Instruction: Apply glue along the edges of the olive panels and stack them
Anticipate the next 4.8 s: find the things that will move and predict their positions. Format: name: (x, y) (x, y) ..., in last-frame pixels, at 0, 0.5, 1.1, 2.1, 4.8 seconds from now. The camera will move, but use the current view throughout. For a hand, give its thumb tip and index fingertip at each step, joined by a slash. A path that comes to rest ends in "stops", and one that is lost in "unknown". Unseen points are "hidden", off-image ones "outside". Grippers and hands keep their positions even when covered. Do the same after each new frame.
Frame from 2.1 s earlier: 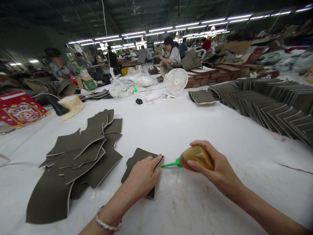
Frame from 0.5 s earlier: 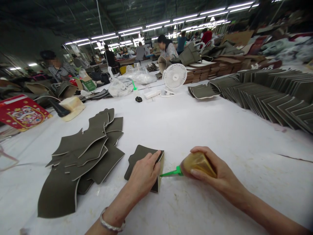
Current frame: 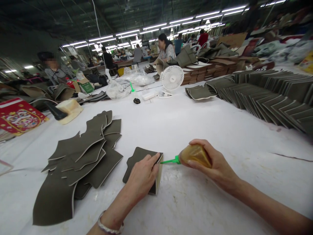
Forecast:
olive panel: (142, 166) (143, 166) (142, 166) (142, 166) (209, 97)
left hand: (157, 162)/(161, 153) (155, 162)/(161, 154) (155, 162)/(162, 154) (154, 163)/(160, 153) (116, 116)/(104, 112)
right hand: (189, 160)/(190, 146) (190, 159)/(191, 145) (190, 153)/(192, 142) (190, 161)/(192, 150) unknown

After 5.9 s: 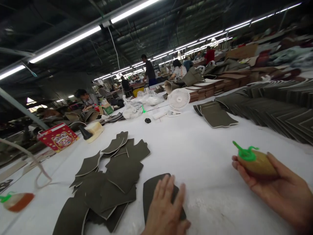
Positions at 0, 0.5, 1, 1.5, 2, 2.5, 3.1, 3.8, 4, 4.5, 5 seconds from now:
glue bottle with green nozzle: (258, 164) (255, 162) (251, 164) (251, 167) (234, 176) (198, 174) (197, 176) (201, 176) (201, 172) (202, 190) (203, 192)
olive panel: (159, 195) (145, 171) (162, 189) (161, 184) (160, 182) (156, 183) stops
left hand: (188, 221)/(184, 188) (138, 171)/(136, 161) (155, 188)/(149, 178) (173, 196)/(169, 184) (167, 184)/(174, 171) (165, 183)/(175, 173) (166, 184)/(175, 173) stops
right hand: (261, 161)/(249, 152) (260, 156)/(251, 151) (255, 157)/(247, 153) (254, 156)/(248, 154) (232, 173)/(225, 160) (191, 177)/(191, 163) (191, 177)/(192, 165) (194, 179)/(196, 166) (195, 176)/(198, 163) (195, 191)/(196, 176) (197, 197)/(199, 181)

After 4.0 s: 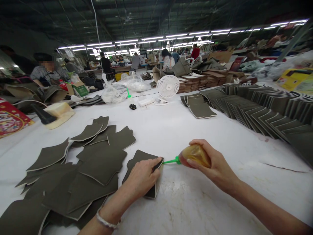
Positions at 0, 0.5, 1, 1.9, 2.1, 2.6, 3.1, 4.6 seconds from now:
glue bottle with green nozzle: (194, 157) (195, 174) (196, 175) (196, 179) (195, 178) (197, 171) (197, 169) (205, 165)
left hand: (155, 170)/(163, 159) (155, 171)/(162, 159) (156, 171)/(162, 159) (156, 170)/(162, 158) (156, 170)/(161, 158) (156, 170)/(162, 159) (155, 169)/(162, 158) (150, 165)/(152, 158)
right hand: (189, 160)/(191, 148) (189, 175)/(189, 160) (191, 181)/(191, 165) (192, 183)/(190, 165) (192, 184)/(191, 166) (193, 175)/(193, 159) (194, 174)/(193, 158) (203, 163)/(201, 155)

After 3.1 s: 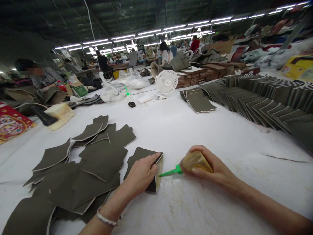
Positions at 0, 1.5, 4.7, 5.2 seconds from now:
glue bottle with green nozzle: (196, 163) (203, 159) hidden hidden
olive panel: (143, 166) (146, 169) (204, 103) (204, 103)
olive panel: (123, 136) (123, 136) (123, 136) (129, 141)
left hand: (154, 165)/(161, 154) (150, 161)/(152, 154) (181, 122)/(176, 113) (141, 141)/(145, 136)
right hand: (192, 167)/(191, 152) (201, 157)/(200, 149) unknown

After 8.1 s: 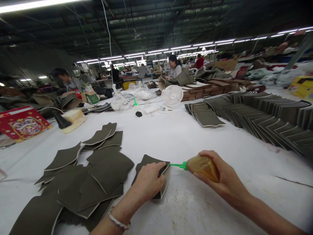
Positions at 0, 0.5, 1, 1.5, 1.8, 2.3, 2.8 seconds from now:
glue bottle with green nozzle: (202, 168) (201, 168) (201, 161) (203, 167) (202, 174) (204, 185) (205, 177)
right hand: (197, 172)/(199, 157) (193, 168)/(196, 155) (194, 164)/(198, 153) (194, 169)/(198, 159) (194, 176)/(197, 165) (197, 186)/(197, 173) (197, 182)/(200, 168)

